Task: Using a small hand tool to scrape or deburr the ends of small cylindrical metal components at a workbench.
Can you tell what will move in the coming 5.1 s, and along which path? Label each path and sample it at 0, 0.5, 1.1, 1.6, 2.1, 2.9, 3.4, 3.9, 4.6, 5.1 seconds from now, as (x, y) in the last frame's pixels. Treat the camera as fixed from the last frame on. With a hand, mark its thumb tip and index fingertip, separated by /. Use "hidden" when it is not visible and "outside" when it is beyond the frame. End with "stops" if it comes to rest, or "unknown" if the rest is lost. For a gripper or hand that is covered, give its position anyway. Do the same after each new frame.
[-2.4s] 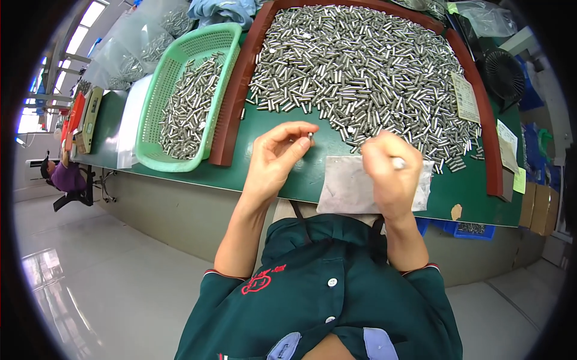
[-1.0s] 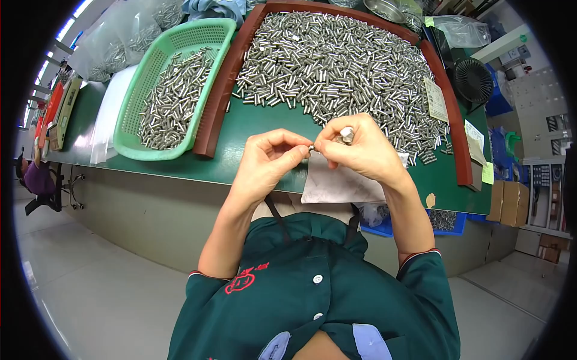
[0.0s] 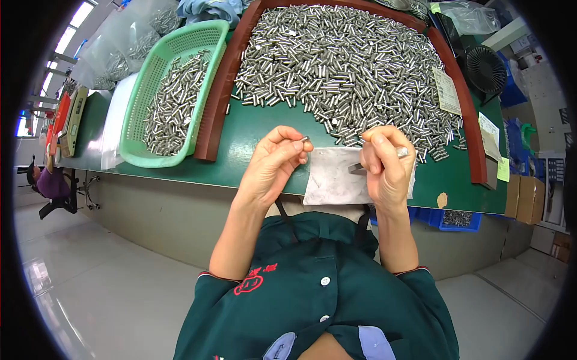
small cylindrical metal pin: (306, 139) (302, 133) (283, 139) hidden hidden hidden hidden hidden hidden hidden
small cylindrical metal pin: hidden hidden hidden (312, 104) (305, 117) hidden hidden (290, 122) (287, 122) hidden
left hand: (297, 143)/(296, 138) (297, 136)/(305, 131) (282, 116)/(292, 128) (311, 112)/(312, 100) (297, 116)/(294, 117) (276, 115)/(286, 115) (286, 119)/(291, 125) (286, 124)/(290, 119) (282, 119)/(294, 120) (270, 111)/(282, 119)
right hand: (373, 138)/(363, 139) (372, 137)/(363, 139) (379, 135)/(370, 138) (390, 134)/(382, 136) (390, 132)/(381, 136) (391, 129)/(382, 133) (394, 132)/(386, 136) unknown

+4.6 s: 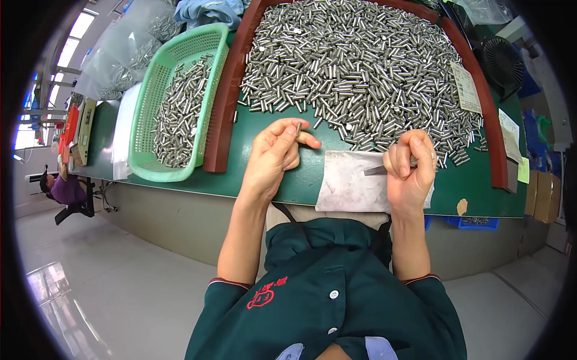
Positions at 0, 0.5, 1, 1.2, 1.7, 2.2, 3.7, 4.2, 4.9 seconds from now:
small cylindrical metal pin: hidden hidden hidden hidden (298, 127) (306, 133) (335, 168) (328, 165) (315, 153)
left hand: (291, 126)/(305, 126) (278, 118)/(292, 126) (320, 126)/(308, 123) (317, 124)/(308, 125) (287, 126)/(287, 127) (310, 139)/(306, 130) (326, 178)/(323, 172) (317, 171)/(315, 169) (307, 159)/(303, 160)

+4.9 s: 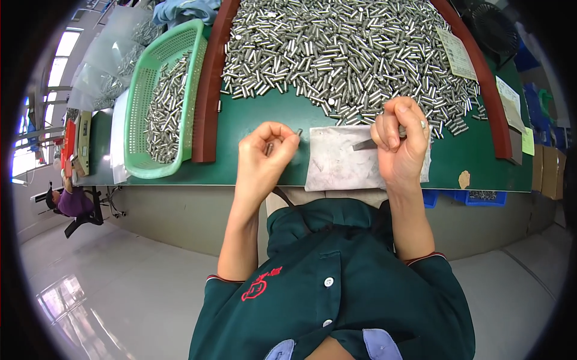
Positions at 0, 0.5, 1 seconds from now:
small cylindrical metal pin: (298, 132) (275, 130) hidden
left hand: (291, 139)/(287, 140) (268, 121)/(275, 123) (282, 93)/(272, 88)

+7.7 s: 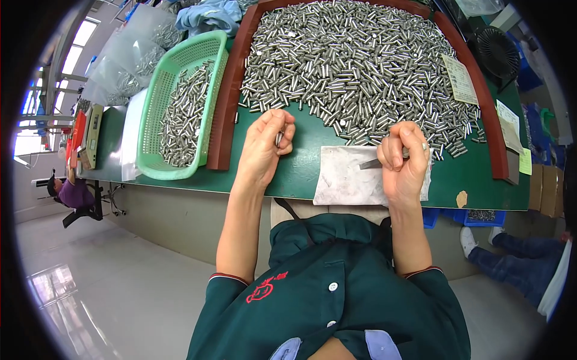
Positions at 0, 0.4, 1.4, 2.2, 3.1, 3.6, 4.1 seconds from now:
left hand: (283, 113)/(289, 120) (298, 108)/(288, 107) (289, 127)/(297, 118) (291, 130)/(289, 121) (299, 134)/(292, 126) stops

